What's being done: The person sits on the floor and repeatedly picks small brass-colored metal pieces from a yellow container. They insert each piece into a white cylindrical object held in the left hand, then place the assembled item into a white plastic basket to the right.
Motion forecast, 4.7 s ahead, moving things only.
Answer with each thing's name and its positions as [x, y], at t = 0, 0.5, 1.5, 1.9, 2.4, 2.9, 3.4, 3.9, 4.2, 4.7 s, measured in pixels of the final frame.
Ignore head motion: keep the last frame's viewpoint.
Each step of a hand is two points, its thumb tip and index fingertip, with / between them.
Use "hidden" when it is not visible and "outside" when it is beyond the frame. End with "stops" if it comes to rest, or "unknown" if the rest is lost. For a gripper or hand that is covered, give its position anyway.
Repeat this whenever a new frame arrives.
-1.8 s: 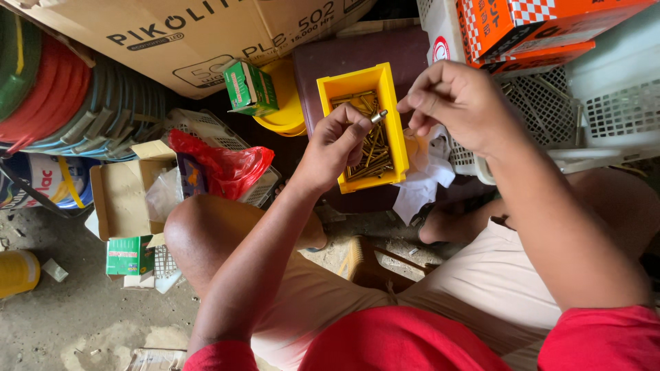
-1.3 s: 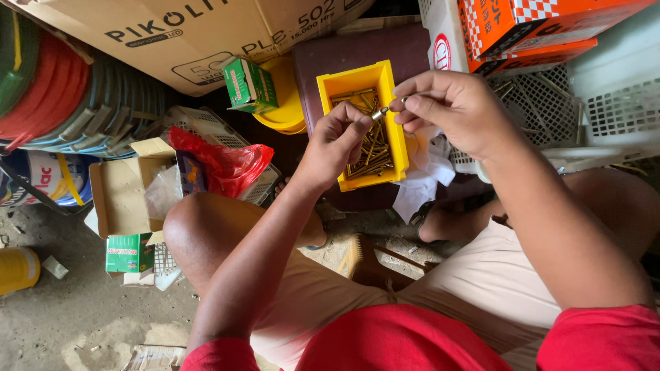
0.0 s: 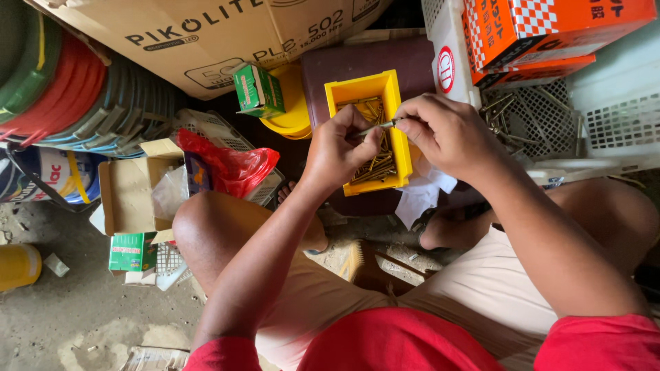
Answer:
metal anchor bolt with sleeve: [379, 128] [380, 129] [373, 121] [333, 92] [326, 93] [328, 92] [332, 94] [329, 95] [330, 96] [364, 120]
small metal nut: [396, 123] [398, 125] [405, 107] hidden hidden hidden hidden hidden hidden hidden
left hand: [378, 133]/[369, 133] [379, 136]/[368, 135] [367, 122]/[363, 127] [325, 97]/[325, 110] [319, 95]/[311, 113] [321, 96]/[314, 112] [323, 98]/[324, 109] [320, 98]/[313, 114] [321, 98]/[312, 114] [357, 123]/[353, 128]
right hand: [400, 120]/[399, 115] [400, 123]/[400, 122] [403, 109]/[401, 103] [346, 115]/[348, 115] [361, 120]/[362, 125] [365, 130]/[370, 137] [370, 127]/[373, 136] [368, 122]/[371, 127] [353, 119]/[358, 117] [384, 118]/[385, 109]

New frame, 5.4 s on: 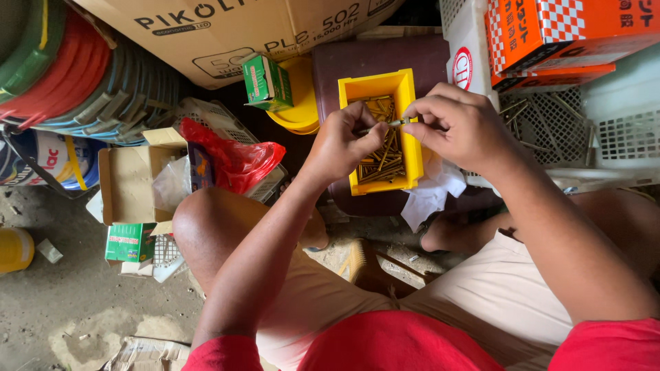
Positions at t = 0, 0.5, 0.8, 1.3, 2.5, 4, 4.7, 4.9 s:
metal anchor bolt with sleeve: [388, 126] [394, 130] [391, 125] [397, 129] [392, 131] [581, 137] hidden hidden
left hand: [383, 129]/[376, 134] [394, 135]/[381, 136] [389, 133]/[379, 132] [395, 137]/[382, 136] [390, 136]/[380, 137] [354, 74]/[355, 88] [339, 77]/[339, 94] [335, 78]/[336, 92]
right hand: [408, 123]/[408, 113] [413, 105]/[423, 144] [412, 130]/[415, 127] [417, 108]/[427, 135] [406, 130]/[416, 132] [577, 97]/[604, 132] [504, 125]/[485, 130] [496, 130]/[478, 136]

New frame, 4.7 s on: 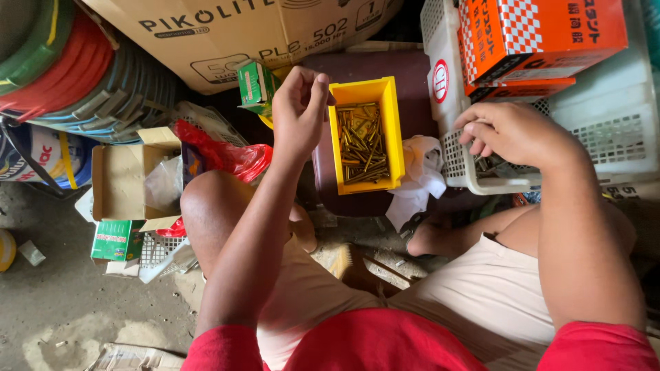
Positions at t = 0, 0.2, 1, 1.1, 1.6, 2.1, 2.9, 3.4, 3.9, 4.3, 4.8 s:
left hand: [323, 76]/[324, 92] [320, 76]/[321, 89] [318, 77]/[318, 93] [319, 77]/[322, 88] [320, 74]/[323, 94] [319, 72]/[317, 88] [321, 71]/[323, 84] [323, 70]/[323, 83] [315, 64]/[317, 77] [315, 64]/[315, 79] [320, 68]/[317, 83]
right hand: [474, 127]/[458, 132] [468, 132]/[452, 138] [437, 148]/[420, 147] [437, 150]/[419, 150] [435, 151]/[418, 152] [434, 145]/[415, 143] [374, 103]/[373, 106] [353, 123]/[361, 125] [368, 89]/[367, 94] [366, 107]/[367, 121] [378, 148]/[380, 151]

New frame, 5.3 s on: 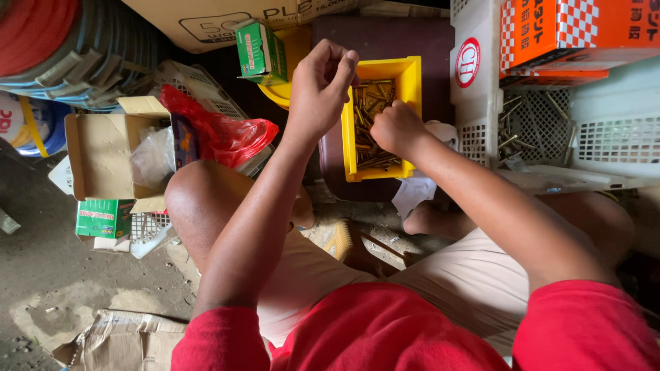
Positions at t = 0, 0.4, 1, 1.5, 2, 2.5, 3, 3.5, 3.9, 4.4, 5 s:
long threaded metal bolt: hidden hidden [387, 61] [392, 55] [390, 56] [401, 70] [407, 98] [411, 114] [411, 117] stops
left hand: [354, 54]/[346, 72] [382, 104]/[386, 93] [370, 82]/[373, 80] [375, 78]/[379, 72] [372, 79]/[376, 75] [378, 89]/[389, 80] [385, 107]/[393, 100] [388, 115]/[399, 110] [389, 115]/[399, 111] [398, 122]/[409, 119] [397, 118]/[411, 113]
right hand: [385, 128]/[385, 131] [411, 97]/[409, 94] [433, 82]/[430, 69] [390, 137]/[392, 142] [383, 136]/[387, 142] [433, 115]/[429, 109] [447, 103]/[440, 123] [441, 107]/[454, 130] [438, 108]/[455, 133] [435, 98]/[456, 125] [446, 94]/[456, 114]

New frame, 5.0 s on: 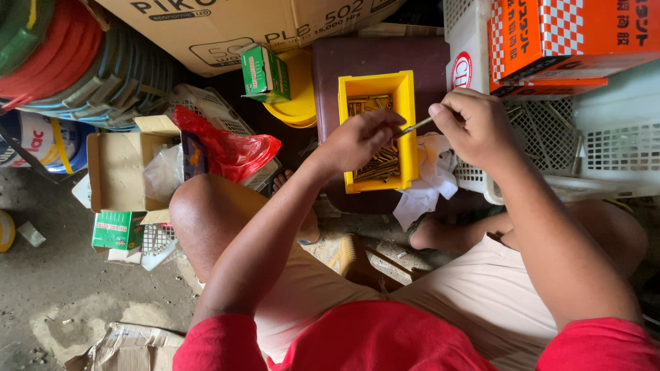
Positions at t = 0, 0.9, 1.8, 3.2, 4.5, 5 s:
long threaded metal bolt: [404, 131] [385, 93] [376, 85] [373, 87] [394, 105] [402, 119]
metal anchor sleeve: hidden hidden hidden hidden [423, 96] [414, 116]
left hand: [390, 129]/[404, 124] [377, 100]/[387, 106] [367, 93]/[377, 99] [366, 95]/[373, 101] [383, 107]/[391, 115] [387, 118]/[394, 128]
right hand: [433, 104]/[445, 124] [430, 101]/[427, 112] [415, 130]/[412, 126] [378, 161]/[377, 173] [443, 99]/[443, 91] [431, 117]/[431, 108]

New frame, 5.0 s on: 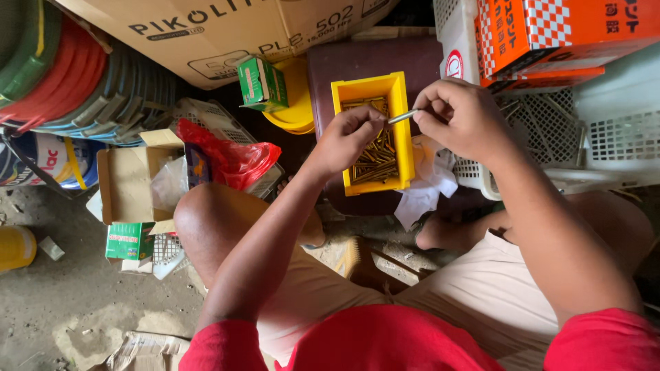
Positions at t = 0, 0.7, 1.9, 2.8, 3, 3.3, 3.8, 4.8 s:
long threaded metal bolt: [392, 121] [363, 95] [328, 75] [328, 79] [330, 79] [344, 88] [390, 132] [393, 138]
metal anchor sleeve: [404, 116] [365, 93] [330, 72] [330, 77] [332, 77] [346, 87] [393, 131] [396, 137]
small metal washer: hidden hidden hidden hidden hidden [366, 118] [404, 128] [400, 135]
left hand: [377, 121]/[385, 129] [352, 103]/[362, 104] [322, 81]/[325, 90] [323, 84]/[323, 96] [323, 84]/[326, 95] [333, 89]/[338, 101] [388, 125]/[386, 142] [390, 134]/[385, 150]
right hand: [421, 117]/[421, 108] [422, 104]/[418, 95] [382, 100]/[383, 104] [382, 103]/[384, 107] [376, 105]/[381, 105] [368, 119]/[372, 118] [407, 129]/[404, 133] [406, 138]/[404, 129]

